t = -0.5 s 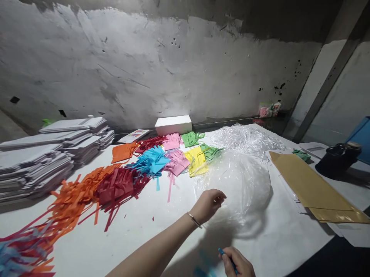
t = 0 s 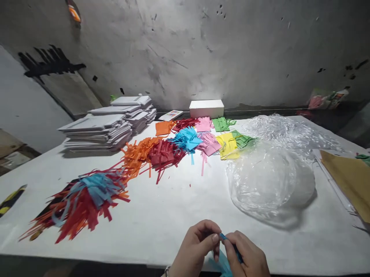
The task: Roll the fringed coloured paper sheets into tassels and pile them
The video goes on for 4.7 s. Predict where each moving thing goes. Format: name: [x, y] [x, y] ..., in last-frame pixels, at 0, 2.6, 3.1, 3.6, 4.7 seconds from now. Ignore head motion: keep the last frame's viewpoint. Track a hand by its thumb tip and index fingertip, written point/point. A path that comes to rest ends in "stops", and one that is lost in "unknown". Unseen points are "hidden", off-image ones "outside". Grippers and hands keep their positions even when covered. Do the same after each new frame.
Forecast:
blue paper tassel: [225, 255] [92, 181] stops
stack of folded pink fringed sheets: [209, 144] [209, 144] [207, 143] hidden [203, 152]
left hand: [221, 237]/[220, 235] [154, 154]/[156, 151] [209, 153]/[209, 150] unknown

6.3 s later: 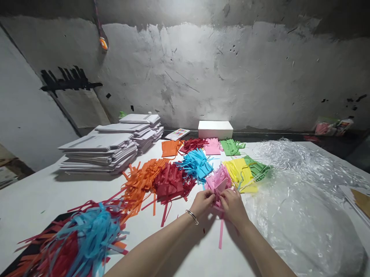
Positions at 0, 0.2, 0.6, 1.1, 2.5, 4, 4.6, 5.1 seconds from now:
left hand: [216, 195]/[217, 198] [215, 194]/[216, 198] [216, 194]/[217, 198] [217, 194]/[217, 199] [220, 195]/[220, 199] [222, 196]/[223, 198] stops
right hand: [221, 197]/[218, 198] [221, 201]/[218, 192] [223, 197]/[219, 199] [224, 197]/[223, 201] [223, 200]/[220, 198] [227, 196]/[228, 200] [231, 194]/[227, 197] [230, 194]/[228, 199]

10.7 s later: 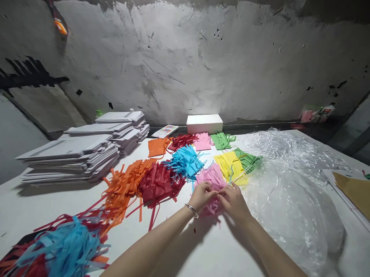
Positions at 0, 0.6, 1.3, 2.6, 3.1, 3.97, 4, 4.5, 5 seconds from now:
stack of folded pink fringed sheets: [210, 180] [210, 181] [210, 181] [211, 183] [211, 182] [208, 180] [208, 180] [208, 183] [203, 184]
left hand: [218, 192]/[213, 196] [218, 195]/[212, 198] [219, 197]/[218, 198] [216, 194]/[216, 198] [216, 194]/[214, 198] [215, 197]/[216, 200] [214, 197]/[216, 200] [213, 194]/[219, 193] [184, 170]/[189, 169]
right hand: [219, 194]/[218, 197] [219, 193]/[218, 196] [219, 193]/[217, 196] [222, 198]/[225, 202] [223, 196]/[225, 202] [224, 194]/[220, 183] [224, 193]/[220, 185] [226, 194]/[220, 189] unknown

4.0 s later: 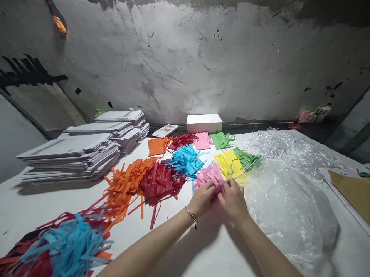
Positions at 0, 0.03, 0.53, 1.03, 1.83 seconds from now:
stack of folded pink fringed sheets: [209, 178] [209, 178] [208, 181] [204, 182] [215, 166]
left hand: [215, 194]/[216, 197] [214, 194]/[216, 197] [213, 191]/[219, 190] [185, 169]/[189, 167] [226, 229]/[234, 207]

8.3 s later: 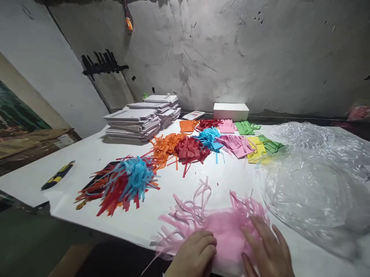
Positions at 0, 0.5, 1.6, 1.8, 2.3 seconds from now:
pink fringed paper sheet: [223, 232] [217, 224] [216, 221] stops
left hand: [212, 253]/[219, 257] [206, 237]/[215, 238] [200, 208]/[207, 204] [211, 233]/[216, 231] [213, 248]/[213, 250]
right hand: [252, 248]/[241, 230] [232, 239]/[221, 231] [225, 230]/[225, 235] [227, 226]/[227, 233] [228, 213]/[227, 221]

